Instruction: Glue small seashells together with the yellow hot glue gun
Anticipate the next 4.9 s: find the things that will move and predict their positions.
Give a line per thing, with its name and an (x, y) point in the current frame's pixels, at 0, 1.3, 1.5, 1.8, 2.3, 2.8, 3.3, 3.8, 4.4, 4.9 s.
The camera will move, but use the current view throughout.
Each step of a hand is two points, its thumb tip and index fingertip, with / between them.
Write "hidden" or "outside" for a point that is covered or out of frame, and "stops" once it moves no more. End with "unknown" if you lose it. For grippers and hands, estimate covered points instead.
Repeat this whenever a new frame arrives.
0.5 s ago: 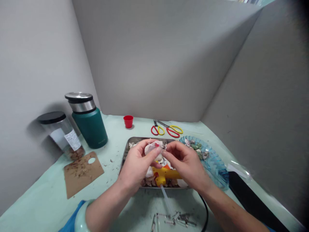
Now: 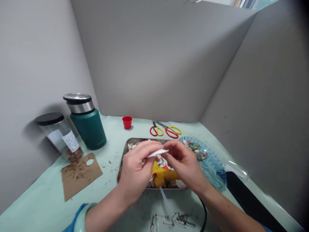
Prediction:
white seashell craft piece: (157, 153) (155, 150) (154, 150) (153, 153) (153, 155) (156, 150) (146, 145) (135, 139) stops
yellow hot glue gun: (161, 175) (161, 175) (161, 175) (161, 175) (161, 175) (161, 175) (162, 174) (177, 133) (177, 149) (173, 151)
left hand: (155, 153)/(164, 149) (161, 148)/(162, 146) (160, 147)/(160, 143) (157, 146)/(159, 147) (158, 145)/(159, 149) (161, 148)/(161, 149) (149, 138)/(152, 138) (137, 130)/(140, 132) (137, 132)/(140, 137) (138, 132)/(139, 133)
right hand: (163, 153)/(164, 149) (162, 153)/(166, 161) (162, 153)/(168, 161) (159, 156)/(165, 165) (158, 157)/(165, 166) (162, 152)/(168, 162) (174, 175)/(172, 169) (177, 147)/(172, 146) (166, 158)/(170, 170) (163, 162)/(170, 173)

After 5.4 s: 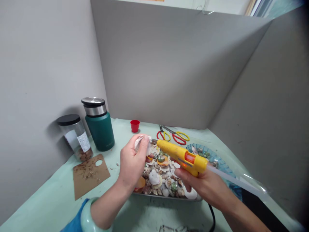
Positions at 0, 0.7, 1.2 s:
right hand: (175, 169)/(182, 182) (174, 170)/(172, 169) (174, 171)/(174, 174)

